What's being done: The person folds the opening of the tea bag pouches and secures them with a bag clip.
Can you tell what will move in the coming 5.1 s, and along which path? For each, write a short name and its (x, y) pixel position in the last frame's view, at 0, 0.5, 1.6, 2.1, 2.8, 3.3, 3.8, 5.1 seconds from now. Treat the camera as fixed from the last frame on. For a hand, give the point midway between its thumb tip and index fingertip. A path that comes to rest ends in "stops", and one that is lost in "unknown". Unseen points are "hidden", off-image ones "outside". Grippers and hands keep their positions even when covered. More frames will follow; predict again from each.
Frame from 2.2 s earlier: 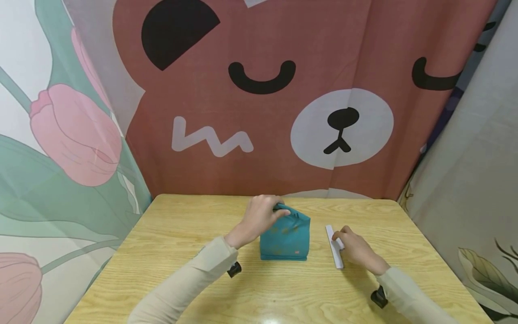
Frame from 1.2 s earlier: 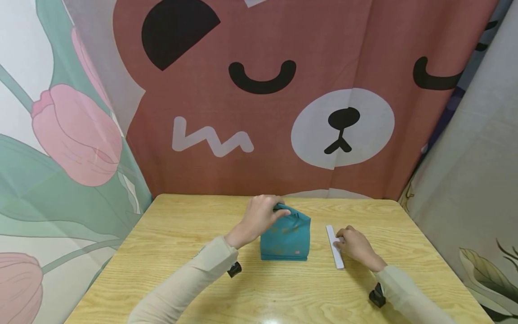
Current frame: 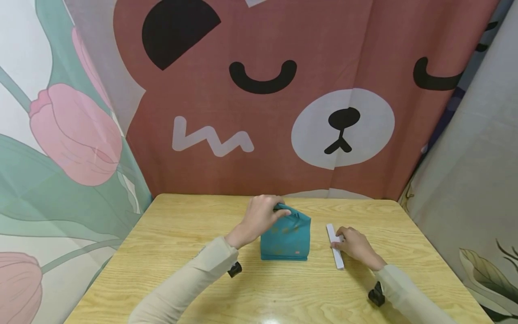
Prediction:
white bag clip: (335, 246) (336, 245) (335, 244) (334, 242) (333, 242) (331, 240) (328, 239) (325, 233)
right hand: (337, 241) (337, 240) (336, 236) (335, 235) (334, 235) (332, 232) (331, 232) (327, 227)

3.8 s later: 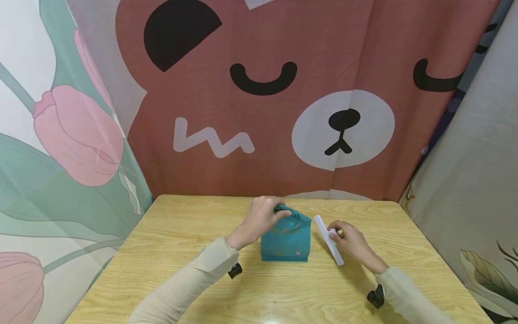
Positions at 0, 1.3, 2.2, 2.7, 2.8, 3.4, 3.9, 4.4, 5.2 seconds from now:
white bag clip: (329, 239) (325, 234) (323, 225) (320, 223) (320, 223) (317, 220) (313, 219) (307, 215) (304, 213)
right hand: (332, 233) (327, 228) (330, 222) (328, 221) (328, 221) (327, 217) (322, 216) (316, 211) (313, 208)

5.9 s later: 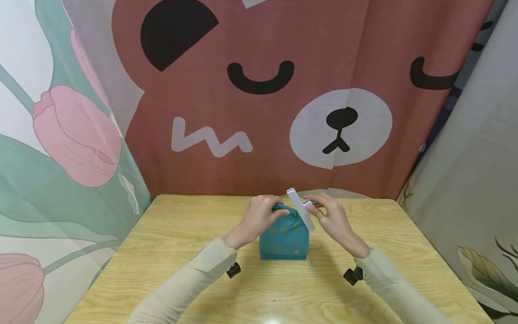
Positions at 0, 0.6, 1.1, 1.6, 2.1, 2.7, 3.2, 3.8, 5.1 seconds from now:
white bag clip: (301, 209) (301, 208) (299, 209) (296, 210) (294, 209) stops
left hand: (290, 211) (285, 206) (285, 206) (284, 205) (284, 201) (279, 199) (281, 200) (271, 203) (271, 203)

